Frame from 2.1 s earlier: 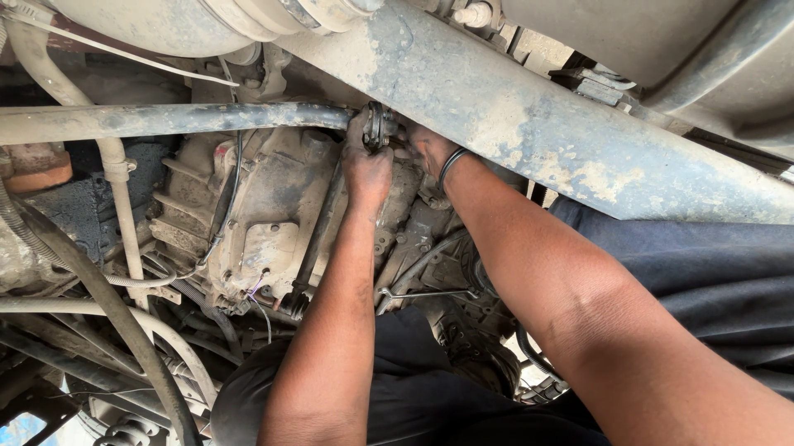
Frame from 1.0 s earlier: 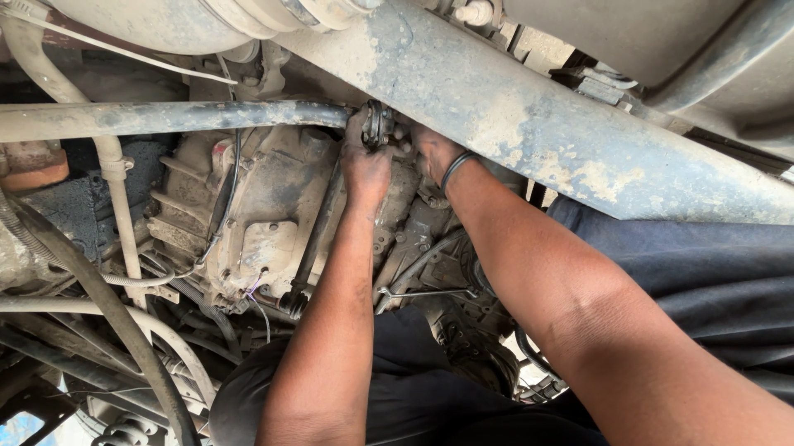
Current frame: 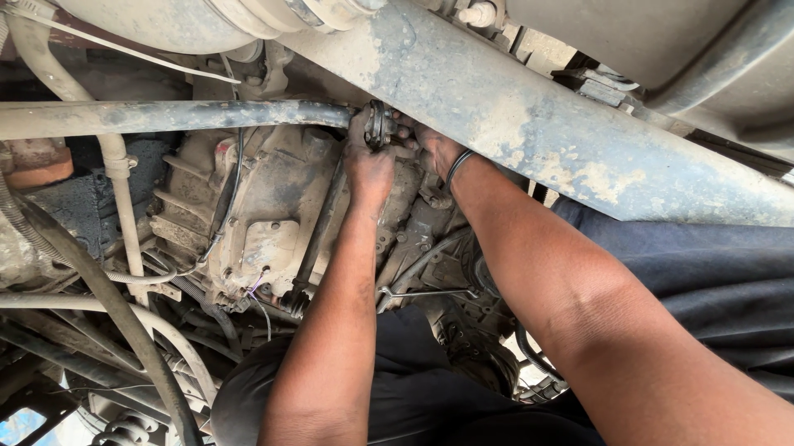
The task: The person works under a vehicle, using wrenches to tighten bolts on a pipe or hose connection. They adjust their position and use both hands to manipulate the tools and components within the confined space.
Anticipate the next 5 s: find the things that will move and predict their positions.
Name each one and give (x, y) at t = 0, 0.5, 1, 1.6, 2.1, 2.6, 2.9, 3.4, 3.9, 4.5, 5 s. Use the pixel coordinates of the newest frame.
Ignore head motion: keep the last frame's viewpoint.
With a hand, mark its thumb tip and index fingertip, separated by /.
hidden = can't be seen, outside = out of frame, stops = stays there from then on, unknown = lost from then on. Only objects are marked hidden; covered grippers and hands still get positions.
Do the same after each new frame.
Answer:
right hand: (409, 105)/(403, 112) (410, 105)/(404, 114) (409, 107)/(403, 116) (406, 108)/(403, 117) (407, 107)/(402, 117) (408, 116)/(399, 119) (407, 117)/(401, 127) (401, 115)/(399, 117) stops

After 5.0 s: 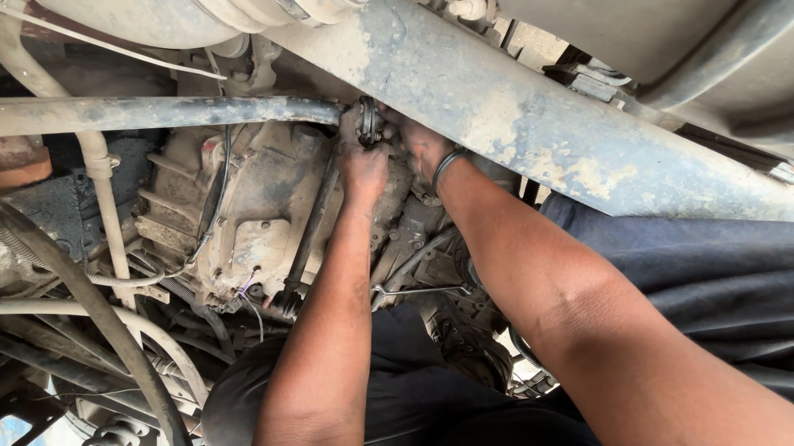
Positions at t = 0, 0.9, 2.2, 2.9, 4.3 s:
right hand: (391, 110)/(386, 121) (402, 106)/(396, 119) (393, 110)/(384, 119) (393, 108)/(385, 117) (400, 122)/(414, 106)

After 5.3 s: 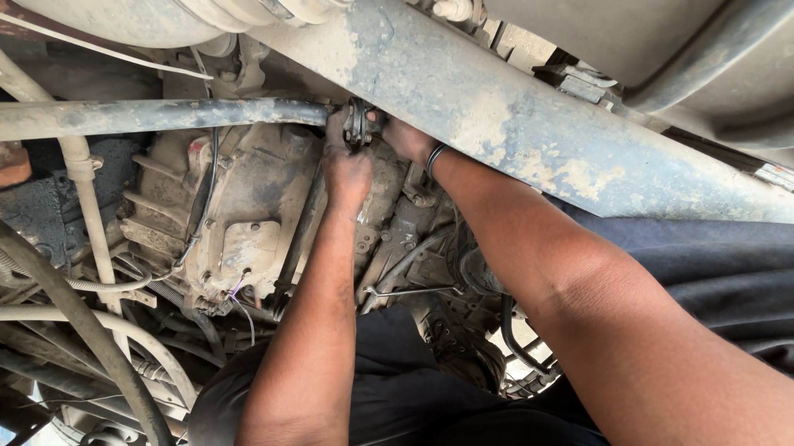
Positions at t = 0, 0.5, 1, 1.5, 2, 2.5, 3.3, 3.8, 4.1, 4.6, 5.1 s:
small silver bolt: hidden hidden hidden hidden hidden hidden (425, 312) outside outside outside outside
left hand: (367, 150)/(350, 107) (362, 143)/(346, 103) (397, 220)/(385, 224) (438, 300)/(433, 293) (427, 277)/(426, 283) (431, 286)/(428, 282) (421, 326)/(427, 312) outside/(376, 445) outside/(362, 428) outside/(328, 442) outside
right hand: (377, 118)/(390, 117) (387, 173)/(389, 162) unknown

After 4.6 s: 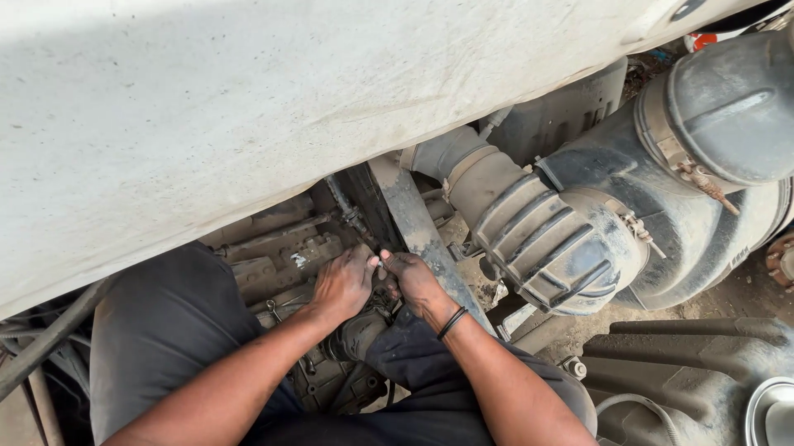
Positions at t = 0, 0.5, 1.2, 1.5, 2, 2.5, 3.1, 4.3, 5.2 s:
small silver bolt: (377, 260) (386, 266) (397, 247) (386, 242) (385, 245) (396, 241) (399, 241) (374, 256) (367, 243)
left hand: (372, 261)/(365, 256) (380, 274)/(378, 260) (391, 241)/(388, 254) (382, 231)/(378, 255) (375, 230)/(382, 261) (433, 314)/(402, 307) (427, 295)/(404, 271) (371, 246)/(371, 260) (357, 238)/(360, 244)
right hand: (385, 251)/(383, 275) (392, 247)/(383, 254) (405, 230)/(400, 258) (394, 237)/(397, 241) (396, 237)/(388, 242) (412, 233)/(404, 237) (414, 233)/(407, 236) (383, 252)/(379, 254) (393, 239)/(382, 238)

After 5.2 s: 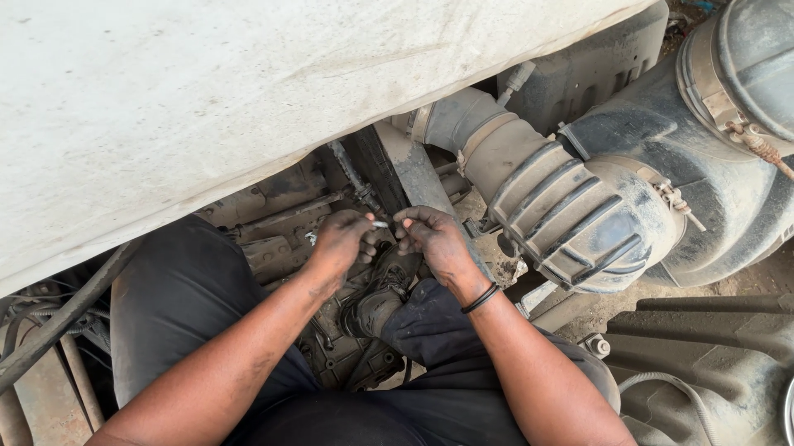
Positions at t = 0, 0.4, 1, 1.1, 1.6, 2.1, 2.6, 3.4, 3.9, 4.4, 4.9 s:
left hand: (369, 219)/(373, 226) (337, 167)/(335, 162) (337, 186)/(330, 187) (341, 191)/(333, 194) (360, 189)/(361, 186) (366, 193)/(368, 193) (369, 199)/(374, 199) (378, 203)/(383, 199) (371, 205)/(374, 189) (397, 200)/(374, 193) (395, 192)/(377, 193)
right hand: (406, 219)/(396, 218) (415, 221)/(405, 220) (408, 246)/(403, 237) (412, 245)/(407, 242) (421, 254)/(417, 250) (423, 260)/(416, 256) (422, 259)/(418, 258) (425, 256)/(422, 255) (430, 254)/(425, 252) (434, 250)/(429, 250) (439, 241)/(431, 239)

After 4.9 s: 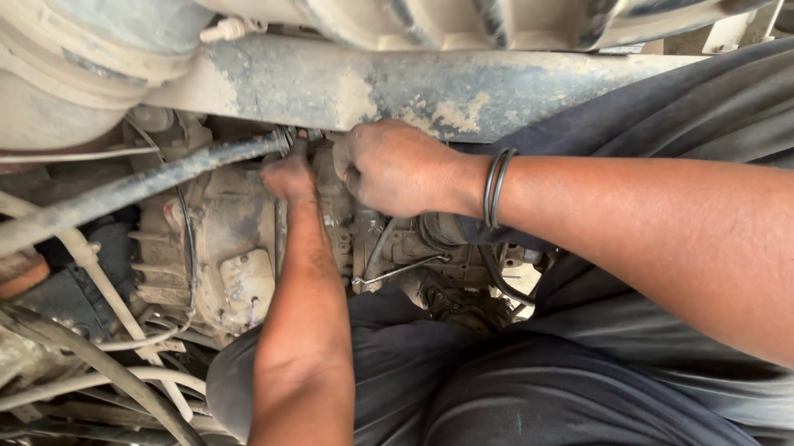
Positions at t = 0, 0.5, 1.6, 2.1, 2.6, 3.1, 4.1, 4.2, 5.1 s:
left hand: (302, 133)/(293, 159) (293, 129)/(294, 157) (294, 131)/(304, 143) (295, 124)/(309, 147) (297, 126)/(305, 154) (300, 127)/(309, 138) (291, 128)/(301, 137) stops
right hand: (370, 181)/(361, 187) (366, 173)/(362, 178) (327, 155)/(320, 154) (326, 145)/(318, 142) (322, 145)/(316, 143) (325, 144)/(317, 145) (320, 139)/(313, 139) stops

